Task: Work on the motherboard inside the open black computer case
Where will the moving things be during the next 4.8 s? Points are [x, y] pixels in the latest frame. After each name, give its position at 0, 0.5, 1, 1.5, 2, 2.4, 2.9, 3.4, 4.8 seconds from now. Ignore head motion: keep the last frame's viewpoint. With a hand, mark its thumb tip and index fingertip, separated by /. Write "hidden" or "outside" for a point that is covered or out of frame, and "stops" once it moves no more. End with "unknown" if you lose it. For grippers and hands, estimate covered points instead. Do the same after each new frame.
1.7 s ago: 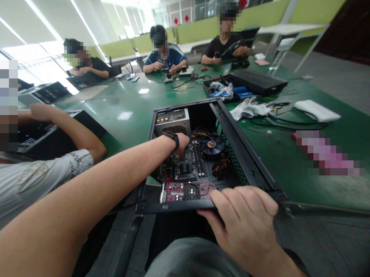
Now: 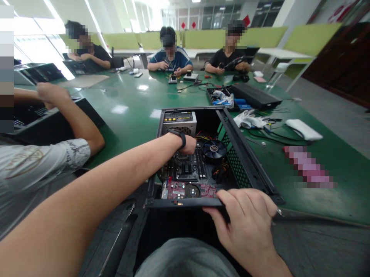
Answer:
open black computer case: [203, 159] [196, 142] [189, 107] [190, 110] [198, 145] [202, 152] [201, 153] stops
left hand: [192, 151]/[191, 150] [196, 112]/[191, 120] [178, 98]/[178, 106] [174, 102]/[174, 106] [186, 138]/[187, 132] [184, 150]/[187, 146] [180, 156]/[185, 148] [183, 155]/[185, 147] [189, 153]/[187, 145]
right hand: [210, 204]/[217, 196] [201, 167]/[208, 161] [186, 113]/[194, 107] [186, 119]/[193, 115] [199, 172]/[206, 166] [207, 192]/[214, 186] [207, 192]/[214, 185] stops

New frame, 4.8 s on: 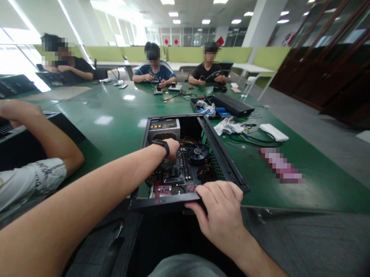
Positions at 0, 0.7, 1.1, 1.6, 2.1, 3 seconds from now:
white and blue work glove: [230, 127] [230, 127] [230, 127] [228, 127] [233, 130] [221, 115]
left hand: [176, 162]/[173, 155] [180, 159]/[176, 153] [180, 156]/[177, 152] [182, 154]/[179, 151] [187, 149]/[183, 147] [196, 140]/[187, 140]
right hand: [191, 201]/[196, 193] [233, 138]/[234, 135] [210, 134]/[213, 131] [218, 129]/[221, 128] [237, 118]/[235, 117] [220, 112]/[222, 110]

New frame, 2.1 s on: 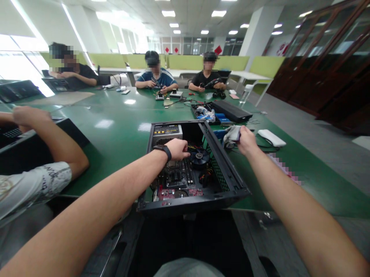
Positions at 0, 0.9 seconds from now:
white and blue work glove: [232, 136] [222, 122]
left hand: [189, 154]/[185, 152] [197, 145]/[189, 145]
right hand: [236, 124]/[235, 123] [220, 118]/[222, 117]

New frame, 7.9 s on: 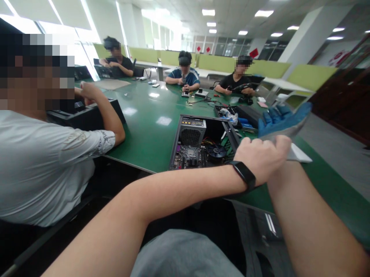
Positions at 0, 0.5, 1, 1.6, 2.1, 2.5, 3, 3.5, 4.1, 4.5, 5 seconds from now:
open black computer case: [203, 146] [203, 146] [203, 146] [203, 146] [208, 154] [210, 151] [211, 150] [211, 151] [211, 151] [210, 149] [204, 122]
white and blue work glove: [282, 125] [290, 136] [308, 122] [262, 188] [243, 194] [243, 196] [243, 195] [242, 196] [240, 198] [240, 190] [220, 130]
left hand: [276, 150]/[276, 145] [271, 161]/[267, 161] [281, 185]/[278, 179] [217, 150]/[215, 152] [199, 150]/[201, 145] [190, 153]/[193, 149] [191, 156]/[194, 150] [191, 156]/[195, 150] [189, 156]/[195, 150] [196, 151]/[197, 145] [198, 116]/[194, 112]
right hand: [307, 106]/[275, 101] [325, 114]/[289, 104] [326, 91]/[300, 75] [223, 178]/[222, 164] [207, 182]/[219, 179] [207, 183]/[220, 182] [207, 183]/[220, 182] [208, 184]/[218, 180] [209, 182]/[216, 178] [208, 174]/[218, 172] [204, 127]/[210, 123]

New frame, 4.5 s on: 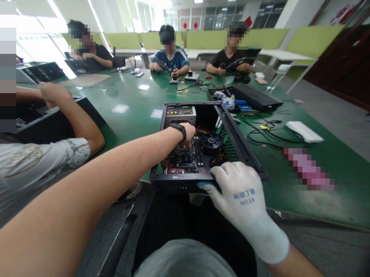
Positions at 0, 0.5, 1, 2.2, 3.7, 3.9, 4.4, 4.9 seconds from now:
open black computer case: [201, 148] [194, 110] [191, 106] [201, 158] stops
white and blue work glove: [244, 200] [214, 119] [212, 118] [246, 220] [244, 219] [244, 219] [244, 219] [246, 221]
left hand: [188, 148]/[188, 140] [184, 105]/[179, 101] [179, 107]/[174, 103] [180, 158]/[182, 148] stops
right hand: [202, 180]/[214, 176] [194, 117]/[201, 112] [193, 118]/[200, 112] [201, 200]/[212, 194] [201, 200]/[212, 194] [201, 201]/[212, 194] [201, 201]/[212, 194] [202, 203]/[210, 186]

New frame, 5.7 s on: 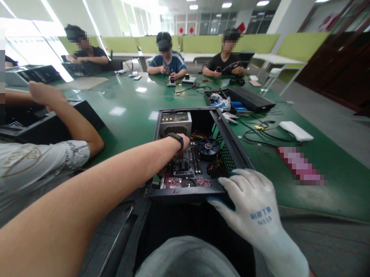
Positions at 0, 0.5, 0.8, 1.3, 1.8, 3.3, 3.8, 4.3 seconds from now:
open black computer case: [198, 156] [198, 156] [198, 157] [196, 149] [189, 112] [193, 153] [195, 156] [195, 156]
white and blue work glove: [257, 211] [257, 211] [257, 211] [251, 192] [215, 118] [246, 205] [249, 213] [249, 211]
left hand: [178, 158]/[181, 150] [177, 157]/[181, 149] [178, 158]/[182, 151] [187, 141]/[184, 136] [183, 108]/[179, 108] [181, 150]/[181, 143] [178, 156]/[180, 149] [178, 157]/[180, 149]
right hand: [213, 197]/[221, 182] [212, 197]/[221, 182] [211, 197]/[220, 181] [210, 178]/[219, 171] [199, 118]/[204, 111] [205, 188]/[214, 182] [206, 196]/[216, 189] [206, 196]/[215, 188]

